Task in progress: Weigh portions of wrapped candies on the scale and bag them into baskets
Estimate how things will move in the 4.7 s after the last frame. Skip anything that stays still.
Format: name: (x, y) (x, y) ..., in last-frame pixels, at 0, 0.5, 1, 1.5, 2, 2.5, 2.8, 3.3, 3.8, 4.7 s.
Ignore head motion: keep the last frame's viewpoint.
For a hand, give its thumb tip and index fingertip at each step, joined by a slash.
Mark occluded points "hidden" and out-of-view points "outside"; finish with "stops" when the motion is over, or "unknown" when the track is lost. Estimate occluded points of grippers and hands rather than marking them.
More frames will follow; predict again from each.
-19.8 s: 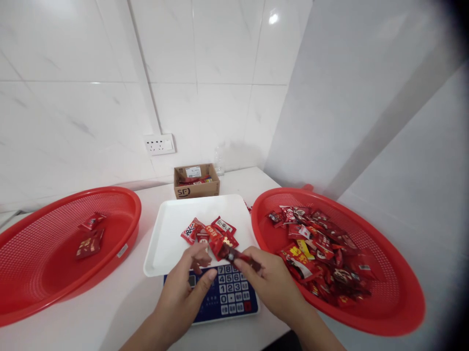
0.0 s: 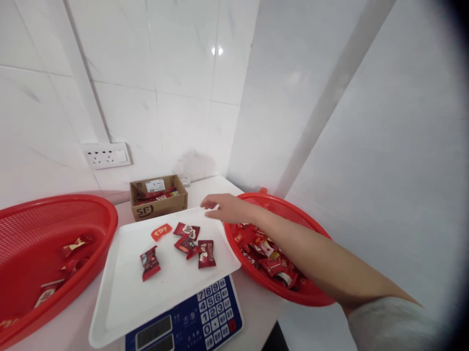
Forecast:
small orange-red candy with gold lettering: (161, 232) (161, 232) (161, 232) (161, 232) (161, 232) (161, 232) (161, 232) (166, 268) (167, 265) (163, 270)
dark red candy with black and white picture: (149, 262) (149, 262) (149, 262) (149, 262) (149, 262) (149, 262) (150, 263) (180, 266) (178, 272) (180, 284)
dark red candy with white calligraphy label: (187, 231) (187, 231) (187, 231) (187, 231) (187, 231) (187, 231) (187, 231) (187, 231) (171, 246) (168, 241)
dark red candy with cream picture: (206, 253) (206, 253) (206, 253) (206, 253) (206, 253) (188, 269) (189, 276) hidden hidden (205, 271)
large dark red packet with cream label: hidden hidden hidden (246, 340) outside outside hidden hidden hidden outside
right hand: (208, 214)/(202, 209) (237, 227)/(238, 225) (244, 232)/(239, 235) (255, 346)/outside (230, 322)/(213, 304) (190, 281)/(183, 259) (142, 266)/(151, 234) (172, 274)/(163, 264) (167, 278)/(166, 255) unknown

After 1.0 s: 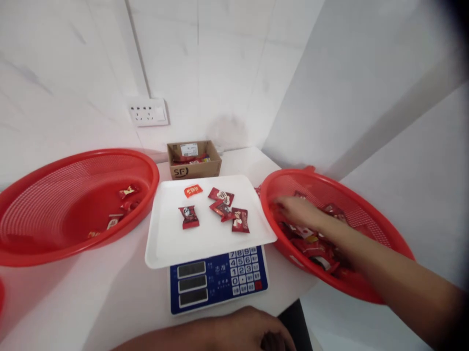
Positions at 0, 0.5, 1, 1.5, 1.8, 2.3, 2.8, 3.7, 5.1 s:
small orange-red candy with gold lettering: (193, 190) (193, 190) (193, 190) (193, 190) (193, 190) (200, 223) (201, 222) (198, 225) (198, 225)
dark red candy with black and white picture: (189, 216) (189, 216) (189, 216) (189, 216) (187, 216) (215, 225) (212, 230) (214, 240) (214, 240)
dark red candy with white calligraphy label: (221, 196) (221, 196) (221, 196) (221, 196) (221, 196) (221, 196) (208, 206) (209, 200) (209, 200)
dark red candy with cream picture: (240, 220) (240, 220) (240, 220) (222, 229) (221, 235) hidden hidden (237, 234) (237, 234)
large dark red packet with cream label: hidden (277, 302) (274, 341) (270, 337) hidden hidden hidden (273, 328) hidden
left hand: outside (264, 277)/(298, 332) (274, 300)/(289, 325) (282, 332)/(288, 327) (281, 332)/(286, 327) (281, 331)/(288, 327) (280, 328)/(285, 323) (274, 345)/(284, 328) (277, 347)/(284, 326)
right hand: (279, 207)/(273, 209) (286, 310)/(272, 312) (263, 283)/(247, 264) (224, 239)/(217, 220) (181, 218)/(187, 192) (207, 230)/(199, 220) (203, 232)/(201, 213) unknown

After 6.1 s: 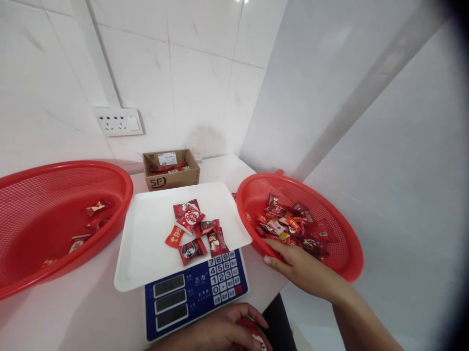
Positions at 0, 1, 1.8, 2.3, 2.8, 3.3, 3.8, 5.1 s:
large dark red packet with cream label: (254, 337) (253, 330) (196, 296) (173, 267) (182, 272) (177, 273) (166, 255) (168, 250)
orange-red candy with gold lettering: hidden hidden (233, 218) (199, 222) (210, 228) (212, 227) (224, 223) (203, 231)
left hand: outside/(264, 327) outside/(263, 326) (211, 263)/(214, 261) (185, 212)/(188, 234) (195, 222)/(205, 232) (193, 225)/(192, 246) (188, 222)/(188, 236) (200, 250)/(202, 218)
right hand: (262, 255)/(254, 242) (250, 218)/(246, 221) (233, 216)/(231, 210) (179, 261)/(175, 216) (192, 252)/(191, 229) (211, 235)/(207, 225) (204, 231)/(209, 219) (190, 255)/(181, 224)

